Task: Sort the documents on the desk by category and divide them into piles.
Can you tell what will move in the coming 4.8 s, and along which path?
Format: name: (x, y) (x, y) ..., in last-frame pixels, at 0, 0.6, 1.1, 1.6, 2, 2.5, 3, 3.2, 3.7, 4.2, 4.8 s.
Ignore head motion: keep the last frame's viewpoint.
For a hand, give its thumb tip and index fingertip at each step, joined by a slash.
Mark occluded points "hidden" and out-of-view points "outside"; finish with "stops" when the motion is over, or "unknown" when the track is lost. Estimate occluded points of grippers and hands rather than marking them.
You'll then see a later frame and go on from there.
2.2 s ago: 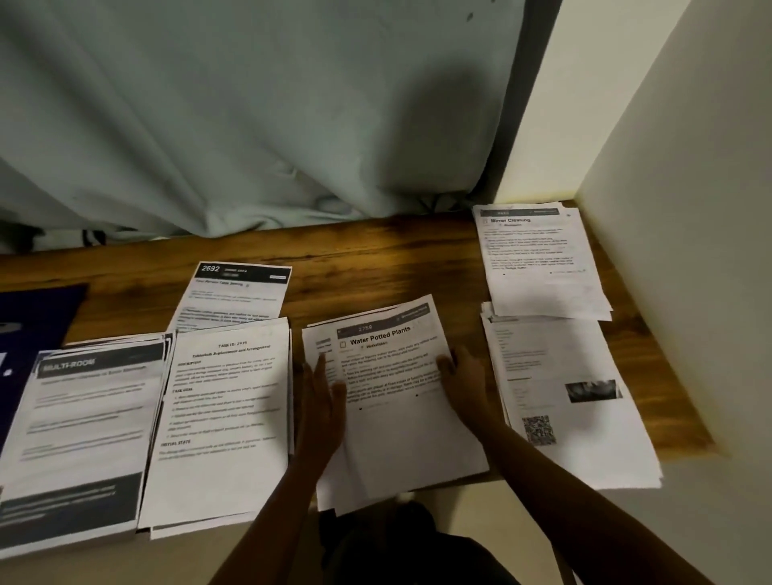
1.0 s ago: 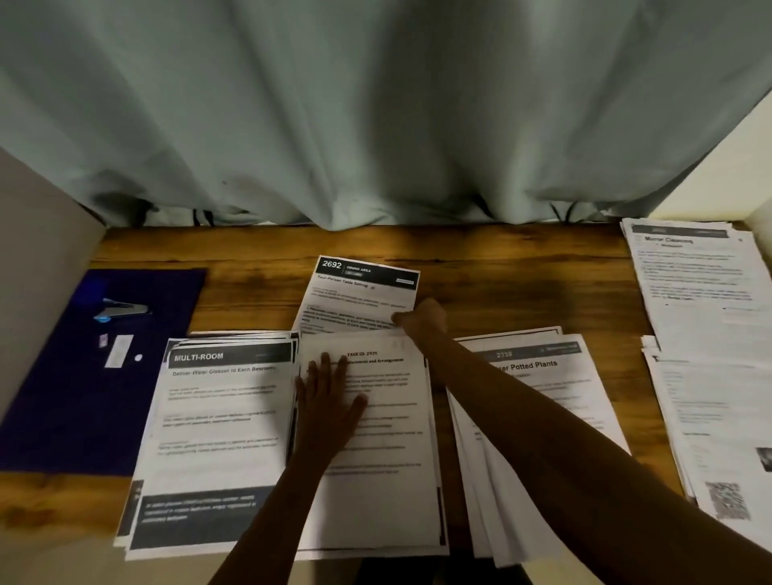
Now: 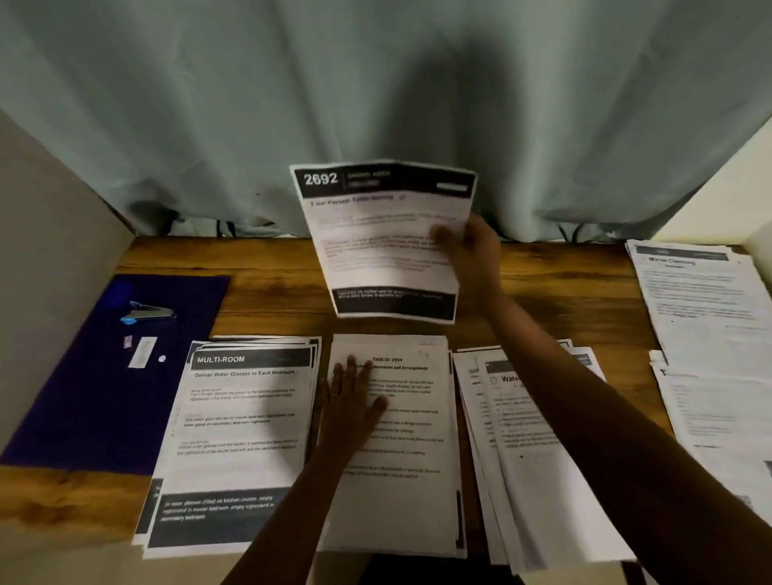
"2692" sheet with dark bands: (386, 241) (415, 415) (397, 431) (402, 437) (394, 434) stops
"MULTI-ROOM" document: (235, 444) (235, 444) (235, 444) (235, 444) (235, 444) (243, 443) (256, 443) (261, 422) (221, 307) (211, 356) (224, 418)
left hand: (386, 396)/(365, 356) (310, 383)/(309, 367) (361, 413)/(328, 389) (371, 422)/(336, 390) (274, 414)/(235, 409) (221, 416)/(163, 419) (221, 411)/(186, 419) (221, 382)/(201, 392) (156, 314)/(156, 307) (141, 338)/(136, 335) (160, 391)/(151, 378)
right hand: (436, 229)/(443, 229) (455, 377)/(462, 367) (429, 410)/(458, 376) (434, 424)/(449, 391) (343, 421)/(342, 410) (276, 428)/(310, 400) (296, 417)/(294, 406) (306, 395)/(301, 385) (276, 313)/(279, 295) (265, 339)/(266, 320) (260, 405)/(273, 381)

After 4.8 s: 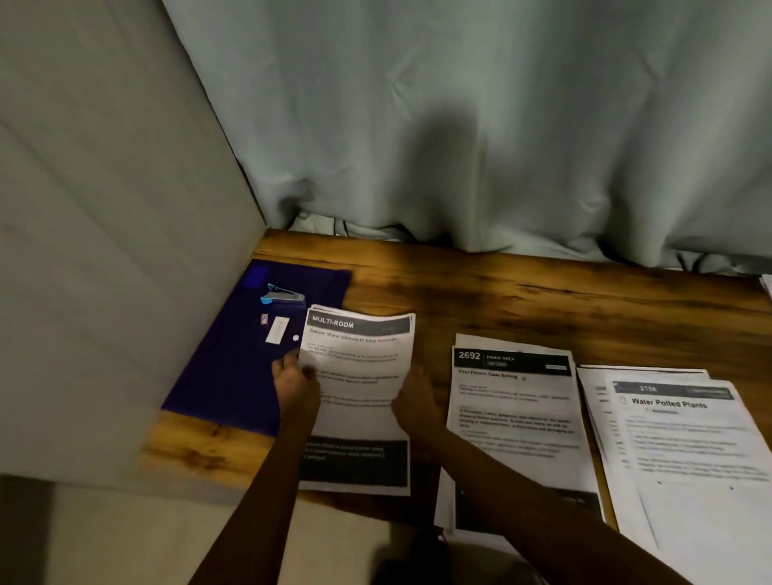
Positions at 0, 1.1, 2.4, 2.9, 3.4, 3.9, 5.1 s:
"Water Potted Plants" paper stack: (690, 470) (690, 470) (690, 470) (690, 470) (690, 470) (682, 484) outside
"2692" sheet with dark bands: (522, 437) (516, 443) (539, 330) (510, 400) stops
"Task ID" plain text paper stack: hidden (511, 447) (542, 334) (510, 403) hidden hidden hidden
left hand: (309, 364)/(299, 352) (485, 421)/(453, 396) (496, 333)/(478, 326) (477, 362)/(459, 343) (542, 381)/(499, 347) (683, 472)/(608, 427) (710, 344)/(695, 331)
right hand: (397, 391)/(405, 370) (551, 442)/(585, 433) (587, 363)/(590, 349) (550, 410)/(565, 386) (644, 408)/(668, 382) (759, 476)/outside outside

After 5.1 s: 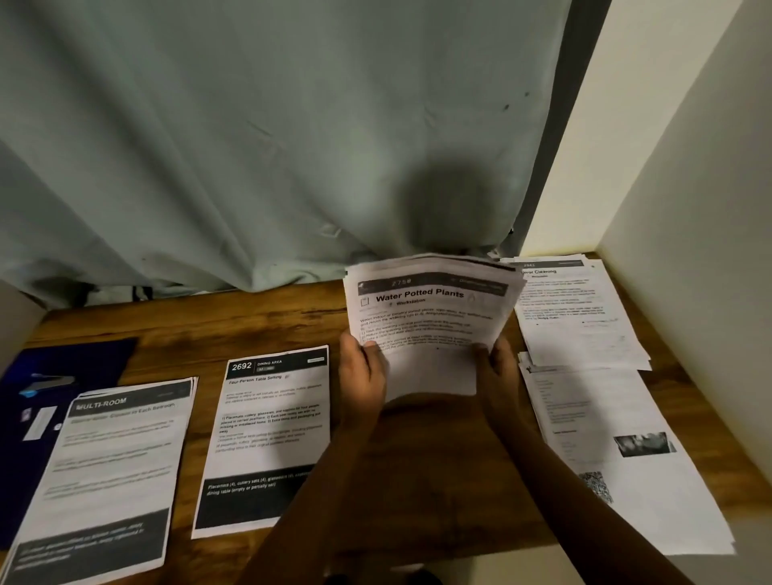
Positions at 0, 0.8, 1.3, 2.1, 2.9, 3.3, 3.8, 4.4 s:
"Water Potted Plants" paper stack: (431, 332) (428, 383) stops
paper stack with QR code and photo: (621, 452) (621, 452) (621, 452) (587, 467) (651, 348) (619, 375) (600, 416) (595, 444)
left hand: (369, 343)/(363, 333) (399, 378)/(373, 354) (464, 393)/(438, 372) (562, 458)/(544, 446) (625, 391)/(580, 370) (600, 391)/(564, 356) (578, 410)/(562, 393) (551, 381)/(519, 365)
right hand: (477, 342)/(475, 335) (468, 376)/(472, 365) (560, 392)/(569, 373) (649, 454)/(677, 442) (740, 391)/(740, 375) (714, 398)/(712, 379) (700, 403)/(696, 396) (674, 395)/(692, 391)

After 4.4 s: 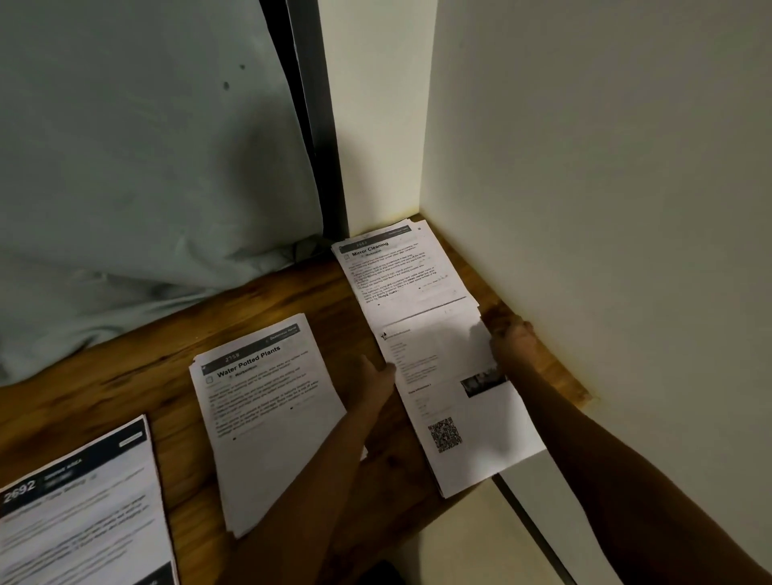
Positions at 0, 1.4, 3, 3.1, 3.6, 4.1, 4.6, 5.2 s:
"Mirror Cleaning" paper stack: (402, 274) (397, 238) hidden (405, 276) (398, 272) (394, 264) stops
left hand: (394, 363)/(366, 355) (366, 263)/(359, 255) (304, 283)/(294, 285) (305, 291)/(295, 290) (301, 324)/(292, 322) (279, 343)/(273, 338) (37, 472)/(36, 459) outside
right hand: (498, 335)/(511, 324) (445, 251)/(445, 238) unknown

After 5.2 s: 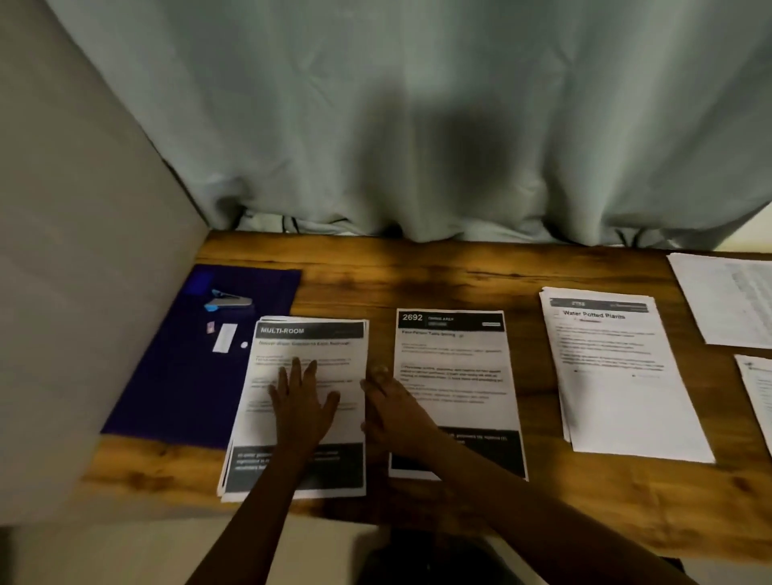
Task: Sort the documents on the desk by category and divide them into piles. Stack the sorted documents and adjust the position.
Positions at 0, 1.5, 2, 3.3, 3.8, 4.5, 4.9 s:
"MULTI-ROOM" document: (300, 405) (314, 406) (315, 410) (281, 441) (290, 435) (259, 433) (254, 427)
"1226" sheet with dark bands: hidden hidden hidden (337, 373) (331, 376) (296, 392) (295, 391)
left hand: (338, 390)/(311, 360) (324, 415)/(307, 373) (301, 423)/(296, 367) (280, 439)/(285, 372) (256, 419)/(219, 363) (199, 396)/(162, 357) (193, 393)/(158, 360)
right hand: (361, 417)/(364, 371) (357, 410)/(364, 399) (348, 407)/(358, 382) (345, 393)/(363, 379) (358, 382)/(357, 386) (337, 395)/(364, 383) (349, 392)/(360, 387)

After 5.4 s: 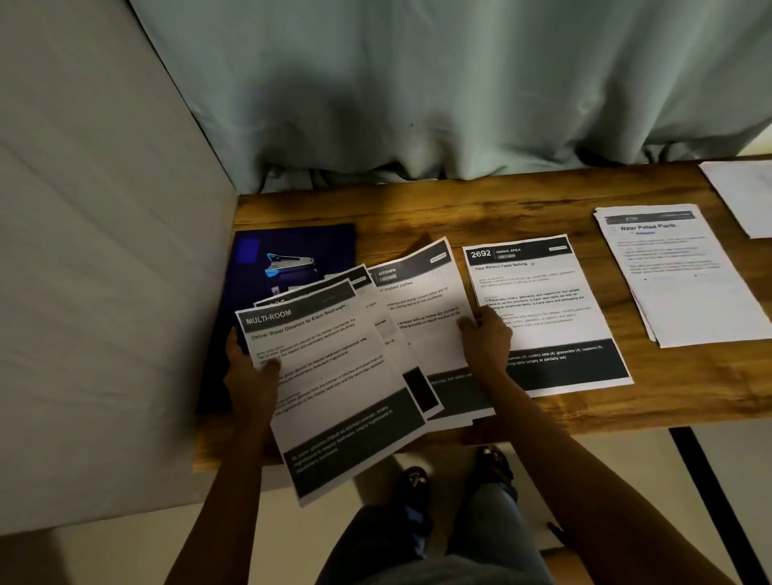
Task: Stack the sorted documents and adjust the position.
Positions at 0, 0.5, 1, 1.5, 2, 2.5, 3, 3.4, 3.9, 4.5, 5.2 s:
"MULTI-ROOM" document: (327, 387) (306, 394) (287, 411) (282, 416) (319, 383) (282, 406) (240, 329) hidden hidden hidden hidden
"1226" sheet with dark bands: (386, 340) (376, 344) (395, 338) (415, 331) (436, 324) (388, 381) hidden hidden hidden hidden hidden
"2437" sheet with dark bands: (428, 328) (457, 278) (372, 349) (356, 360) (424, 290) (376, 346) (324, 389) (358, 360) (437, 341) (361, 367) (355, 367)
left hand: (276, 361)/(235, 332) (249, 373)/(214, 351) (298, 383)/(258, 355) (302, 391)/(265, 358) (312, 381)/(278, 343) (253, 356)/(236, 346) (256, 358)/(244, 347) (265, 343)/(245, 328) (332, 316)/(314, 305) (332, 328)/(293, 303) (388, 379)/(363, 327)
right hand: (465, 317)/(469, 314) (501, 241)/(508, 243) (406, 308)/(411, 302) (384, 321)/(395, 311) (457, 270)/(456, 266) (410, 315)/(409, 311) (360, 348)/(370, 333) (395, 330)/(397, 320) (472, 326)/(476, 314) (424, 330)/(429, 316) (447, 318)/(448, 320)

